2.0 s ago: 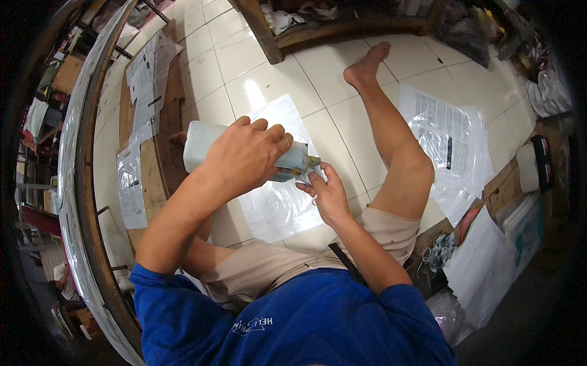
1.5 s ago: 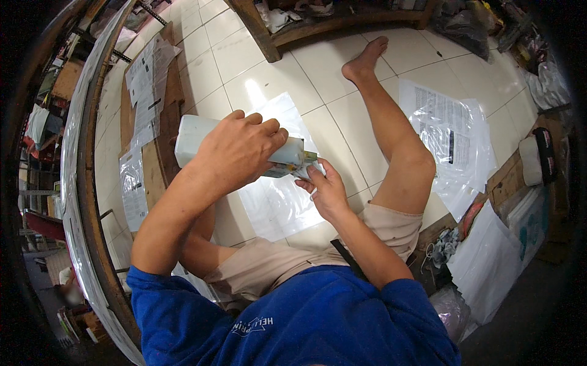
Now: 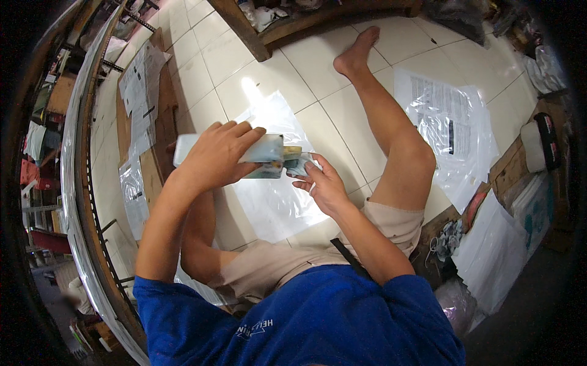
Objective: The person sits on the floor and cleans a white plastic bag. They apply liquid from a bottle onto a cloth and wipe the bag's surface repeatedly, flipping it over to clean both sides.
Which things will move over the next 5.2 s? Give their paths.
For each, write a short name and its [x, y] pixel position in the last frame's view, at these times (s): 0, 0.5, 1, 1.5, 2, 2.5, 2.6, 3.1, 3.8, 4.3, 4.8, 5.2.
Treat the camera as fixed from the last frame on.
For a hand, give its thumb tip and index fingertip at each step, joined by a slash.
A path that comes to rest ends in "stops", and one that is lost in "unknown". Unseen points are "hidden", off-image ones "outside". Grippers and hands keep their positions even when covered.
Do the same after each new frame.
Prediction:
stained translucent plastic bottle: [235, 155] [242, 71] [246, 56] [244, 73] stops
small pale blue cloth: [298, 165] [336, 142] [347, 148] [345, 172] [328, 198] [313, 171] [303, 152] [316, 176] [304, 130] [332, 209] [291, 124] [324, 212]
left hand: [253, 163]/[260, 132] [238, 85]/[231, 72] [251, 67]/[228, 62] [340, 229]/[338, 208] [350, 228]/[349, 212] [351, 230]/[352, 211] [353, 232]/[355, 212] [354, 229]/[354, 208] [353, 243]/[360, 222] [350, 242]/[359, 223] [351, 238]/[356, 223] [345, 244]/[345, 224]
right hand: [307, 163]/[300, 155] [340, 141]/[340, 131] [351, 146]/[351, 137] [350, 177]/[344, 163] [339, 201]/[329, 198] [318, 170]/[315, 167] [310, 152]/[307, 149] [321, 171]/[314, 166] [313, 127]/[305, 125] [337, 207]/[335, 205] [297, 121]/[292, 119] [330, 211]/[328, 210]

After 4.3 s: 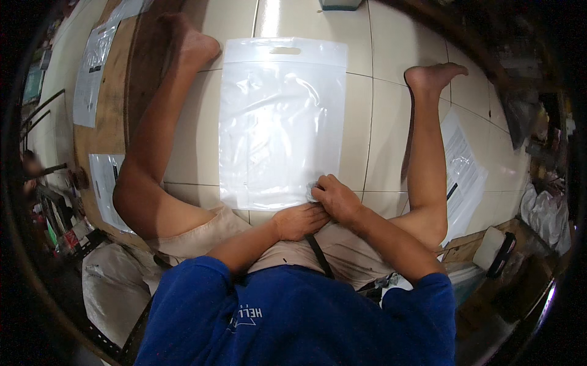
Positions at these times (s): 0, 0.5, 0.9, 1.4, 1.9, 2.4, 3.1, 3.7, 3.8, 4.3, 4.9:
small pale blue cloth: [313, 192] [325, 77] [302, 191] [317, 70] [299, 131] [288, 180] [291, 125] [291, 67] [289, 96] [275, 78] [264, 121]
left hand: [309, 231]/[328, 217] [316, 232]/[328, 219] [305, 233]/[315, 213] [306, 233]/[314, 216] [305, 242]/[304, 221] [307, 242]/[304, 221] [306, 242]/[304, 222] [305, 242]/[304, 223] [306, 242]/[304, 222] [304, 244]/[302, 228] [306, 245]/[304, 230]
right hand: [318, 194]/[318, 189] [335, 80]/[329, 73] [310, 195]/[308, 191] [323, 75]/[319, 69] [307, 136]/[300, 132] [294, 184]/[293, 181] [297, 134]/[289, 129] [299, 74]/[298, 70] [288, 106]/[290, 105] [282, 81]/[281, 76] [269, 130]/[267, 127]

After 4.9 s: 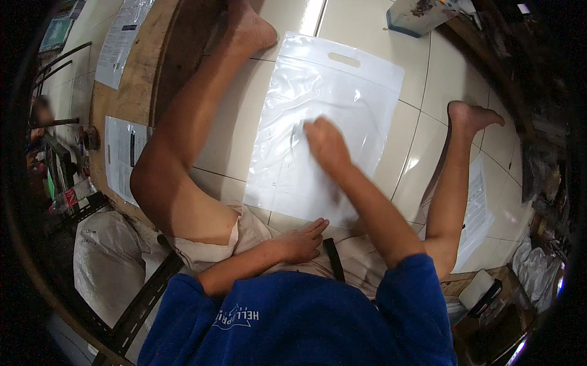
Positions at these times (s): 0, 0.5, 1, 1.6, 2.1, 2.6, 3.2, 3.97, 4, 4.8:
small pale blue cloth: [306, 124] [292, 192] [325, 70] [299, 190] [331, 81] [290, 202] [302, 168] [285, 192] [285, 185] [291, 151]
left hand: [317, 254]/[317, 238] [319, 254]/[317, 243] [323, 251]/[327, 233] [353, 224]/[362, 206] [349, 236]/[362, 213] [320, 253]/[311, 227] [319, 254]/[308, 229] stops
right hand: [309, 134]/[308, 131] [298, 194]/[293, 188] [329, 74]/[331, 72] [310, 199]/[306, 193] [338, 89]/[339, 83] [298, 210]/[295, 206] [307, 177]/[304, 173] [293, 196]/[290, 191] [294, 191]/[292, 186] [296, 159]/[293, 154]

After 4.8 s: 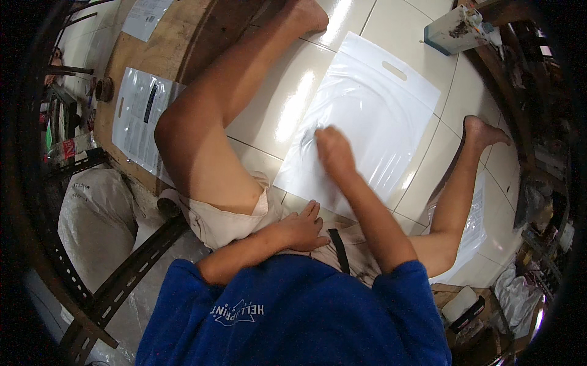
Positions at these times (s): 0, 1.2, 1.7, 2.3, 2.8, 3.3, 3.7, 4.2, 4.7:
small pale blue cloth: [317, 135] [300, 162] [342, 83] [373, 151] [323, 168] [344, 114] [311, 173] [339, 115] [346, 126]
white plastic bag with cut-out handle: [357, 126] [357, 126] [357, 126] [367, 126] [380, 137] stops
left hand: [326, 241]/[318, 219] [327, 241]/[318, 220] [327, 239]/[319, 217] [358, 210]/[369, 185] [321, 222]/[322, 203] [313, 229]/[312, 207] [308, 221]/[302, 195] [307, 221]/[299, 196] [303, 220]/[296, 198]
right hand: [320, 142]/[319, 138] [304, 173]/[303, 167] [341, 90]/[343, 84] [371, 152]/[373, 152] [328, 177]/[330, 170] [350, 121]/[350, 118] [313, 181]/[314, 172] [343, 124]/[347, 119] [346, 134]/[347, 128]

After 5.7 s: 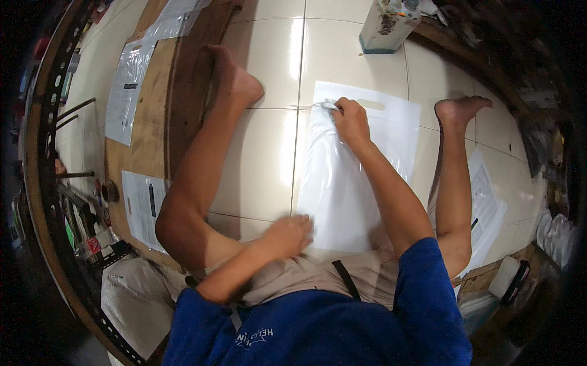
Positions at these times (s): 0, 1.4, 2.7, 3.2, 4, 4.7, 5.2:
small pale blue cloth: [328, 105] [397, 130] [405, 125] [291, 125] [321, 138] [389, 144] [323, 143]
left hand: [308, 243]/[308, 222] [289, 168]/[287, 126] unknown
right hand: [337, 112]/[338, 108] [396, 134]/[397, 132] [408, 131]/[408, 128] [291, 140]/[288, 133] [320, 152]/[318, 144] [387, 151]/[384, 151] [317, 154]/[316, 153]

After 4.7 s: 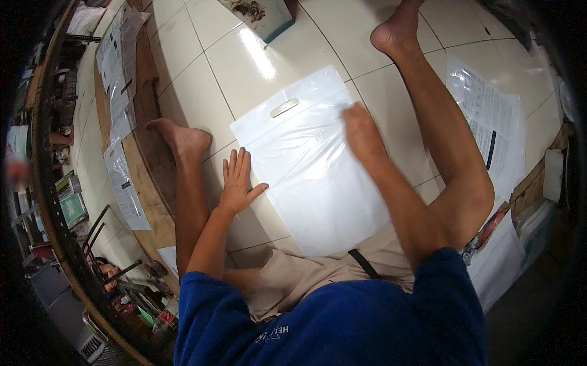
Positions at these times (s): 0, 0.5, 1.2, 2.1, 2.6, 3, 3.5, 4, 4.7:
small pale blue cloth: [348, 110] [284, 147] [318, 155] [326, 153] [284, 163] [262, 167] [311, 144] [302, 160] [307, 226]
left hand: [265, 186]/[244, 153] [265, 189]/[242, 154] [255, 196]/[235, 163] [254, 190]/[236, 169] [263, 196]/[241, 168] [272, 200]/[245, 167] [267, 202]/[241, 168] [250, 193]/[244, 174] [290, 226]/[303, 230]
right hand: [349, 118]/[347, 119] [284, 161]/[284, 159] [316, 151]/[316, 149] [335, 149]/[329, 141] [286, 170]/[285, 159] [270, 183]/[268, 179] [315, 146]/[322, 137] [317, 159]/[318, 157] [313, 231]/[312, 230]

